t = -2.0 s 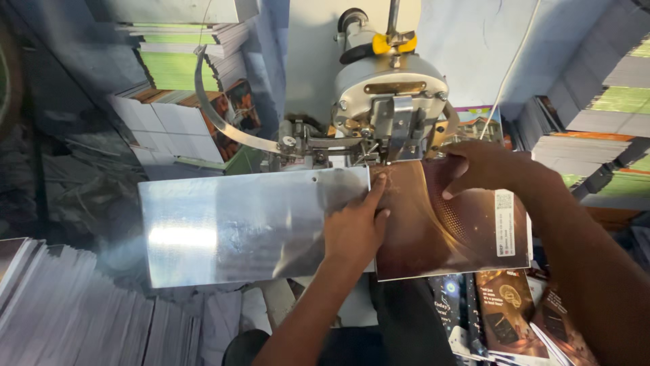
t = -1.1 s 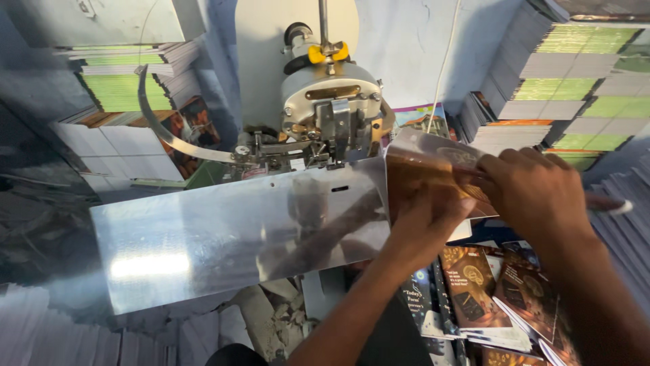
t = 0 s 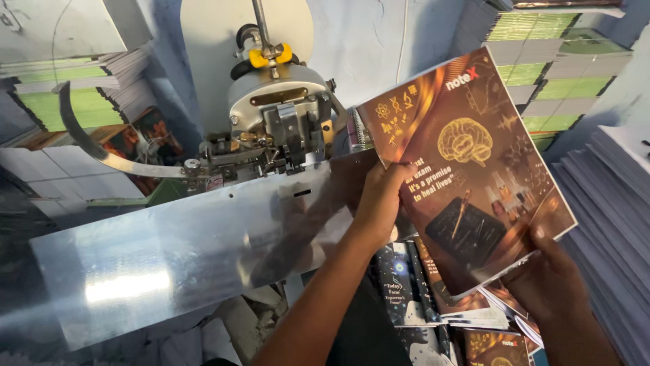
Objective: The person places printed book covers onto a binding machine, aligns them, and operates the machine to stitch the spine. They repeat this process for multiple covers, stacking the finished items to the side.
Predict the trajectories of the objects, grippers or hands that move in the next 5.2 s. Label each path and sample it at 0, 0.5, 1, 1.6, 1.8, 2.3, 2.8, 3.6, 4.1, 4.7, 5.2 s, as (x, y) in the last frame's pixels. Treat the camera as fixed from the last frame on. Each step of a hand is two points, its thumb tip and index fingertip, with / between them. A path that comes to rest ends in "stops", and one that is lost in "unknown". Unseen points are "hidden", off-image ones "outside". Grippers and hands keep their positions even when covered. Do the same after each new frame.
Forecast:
brown notebook with golden brain cover: (465, 171) (480, 158) (521, 183) (472, 235) (455, 232) (406, 251) stops
left hand: (408, 167)/(417, 163) (431, 178)/(423, 150) (406, 195)/(385, 170) (402, 204)/(389, 178) (401, 207)/(389, 181) (398, 211)/(390, 183) (364, 223)/(365, 196) (232, 241)/(224, 215) (235, 232)/(226, 206) (232, 223)/(226, 198) (230, 228)/(225, 199)
right hand: (540, 235)/(523, 225) (519, 235)/(526, 220) (549, 256)/(565, 241) (489, 262)/(495, 253) (472, 255)/(476, 252) (466, 221)/(487, 211) (400, 194)/(406, 168) (258, 228)/(244, 203) (240, 228)/(229, 196) (240, 219)/(231, 189) (239, 222)/(229, 190)

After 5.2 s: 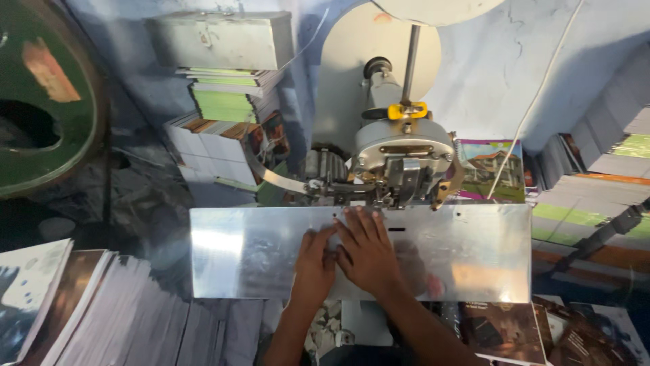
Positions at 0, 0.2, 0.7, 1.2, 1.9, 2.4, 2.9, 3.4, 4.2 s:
blue and white notebook with robot face cover: (22, 293) (22, 293) (22, 293) outside (7, 346) (24, 345) (110, 327) (227, 302) (282, 285)
left hand: (330, 254)/(333, 228) (324, 269)/(321, 236) (79, 315)/(61, 292) (98, 354)/(35, 333) (126, 361)/(110, 331) (164, 349)/(139, 323) (180, 356)/(184, 328) (229, 258)/(221, 233) (269, 256)/(266, 232)
right hand: (339, 250)/(338, 221) (338, 251)/(334, 223) (335, 250)/(331, 223) (333, 250)/(330, 224) (327, 249)/(328, 222) (183, 295)/(175, 304) (227, 307)/(220, 289) (320, 296)/(310, 277) (359, 292)/(353, 276)

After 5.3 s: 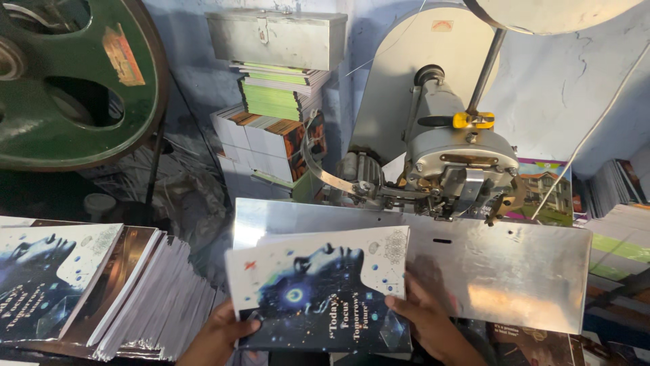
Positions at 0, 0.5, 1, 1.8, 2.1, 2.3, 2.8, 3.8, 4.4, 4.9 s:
blue and white notebook with robot face cover: (321, 291) (289, 264) (250, 257) (256, 241) (280, 244) (289, 248) (303, 251) (348, 259) (387, 259) (394, 261)
left hand: (256, 324)/(263, 300) (225, 310)/(230, 288) (155, 288)/(171, 272) (194, 200)/(198, 196) (233, 199)/(235, 199) (243, 203)/(243, 204) (258, 203)/(251, 202) (301, 210)/(291, 217) (340, 214)/(317, 220) (347, 215)/(325, 217)
right hand: (390, 300)/(385, 268) (372, 333)/(373, 268) (332, 317)/(315, 299) (320, 222)/(321, 231) (336, 212)/(342, 212) (347, 215)/(355, 230) (357, 222)/(365, 237) (403, 224)/(417, 238) (447, 234)/(474, 241) (456, 238)/(464, 215)

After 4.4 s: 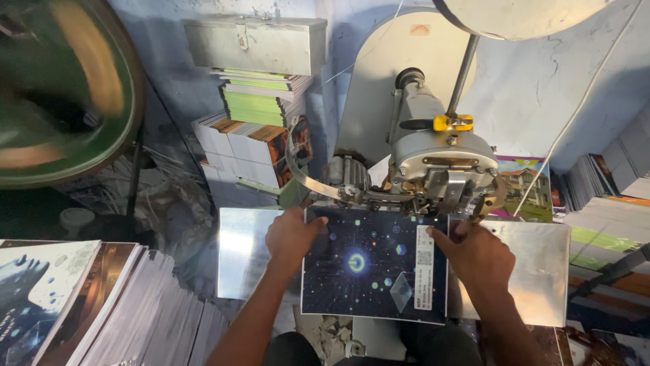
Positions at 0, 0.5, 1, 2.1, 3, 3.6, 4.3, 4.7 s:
blue and white notebook with robot face cover: (375, 264) (383, 266) (382, 266) (396, 269) (416, 268) (434, 269) (448, 268) (461, 271)
left hand: (327, 221)/(303, 228) (333, 221)/(311, 225) (330, 218)/(312, 224) (343, 224)/(326, 231) (354, 235)/(350, 216) (377, 239)/(374, 220) (387, 237)/(385, 218) (399, 239)/(399, 219)
right hand: (433, 236)/(460, 242) (442, 240)/(449, 216) (440, 238)/(446, 214) (455, 241)/(461, 216) (474, 237)/(483, 224) (453, 241)/(455, 213) (465, 239)/(467, 213) (446, 232)/(449, 211)

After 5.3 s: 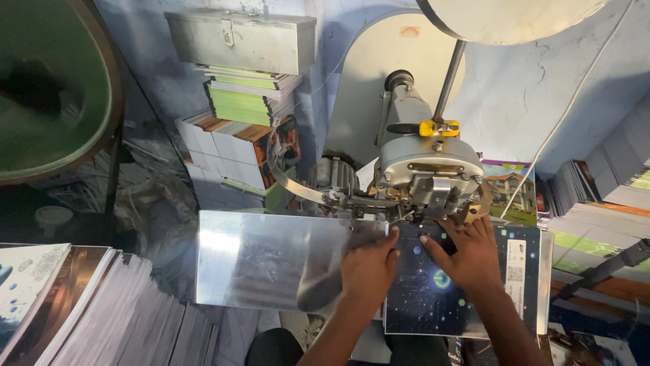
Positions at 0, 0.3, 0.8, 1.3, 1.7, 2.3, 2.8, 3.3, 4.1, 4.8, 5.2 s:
blue and white notebook with robot face cover: (462, 281) (467, 280) (473, 283) (512, 284) (570, 280) outside outside outside outside stops
left hand: (398, 254)/(399, 232) (401, 255)/(403, 233) (404, 260)/(405, 233) (443, 293)/(438, 274) (554, 319)/(528, 292) (607, 308)/(599, 280) (581, 301)/(584, 293) (551, 278)/(533, 257) (477, 278)/(477, 259) (434, 268)/(435, 262) (384, 259)/(382, 256)
right hand: (424, 241)/(439, 217) (429, 242)/(443, 219) (450, 254)/(457, 235) (508, 257)/(510, 218) (584, 285)/(585, 271) outside/(635, 342) outside outside outside (494, 290)/(515, 262) (429, 278)/(436, 247)

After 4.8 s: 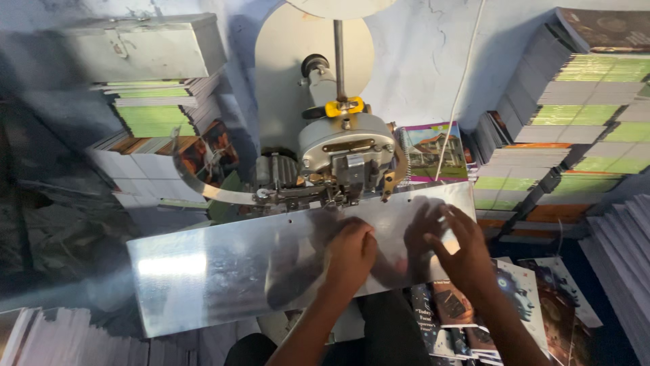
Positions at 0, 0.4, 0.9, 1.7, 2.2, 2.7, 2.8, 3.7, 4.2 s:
left hand: (371, 237)/(371, 231) (323, 240)/(321, 238) (269, 254)/(265, 241) (67, 349)/(32, 330) outside outside outside outside (131, 335)/(106, 308)
right hand: (427, 242)/(441, 212) (367, 247)/(367, 217) (298, 251)/(290, 225) (257, 246)/(249, 215) (255, 246)/(247, 214) (254, 245)/(249, 214) (255, 246)/(250, 216) (120, 363)/(115, 356) (226, 330)/(216, 316)

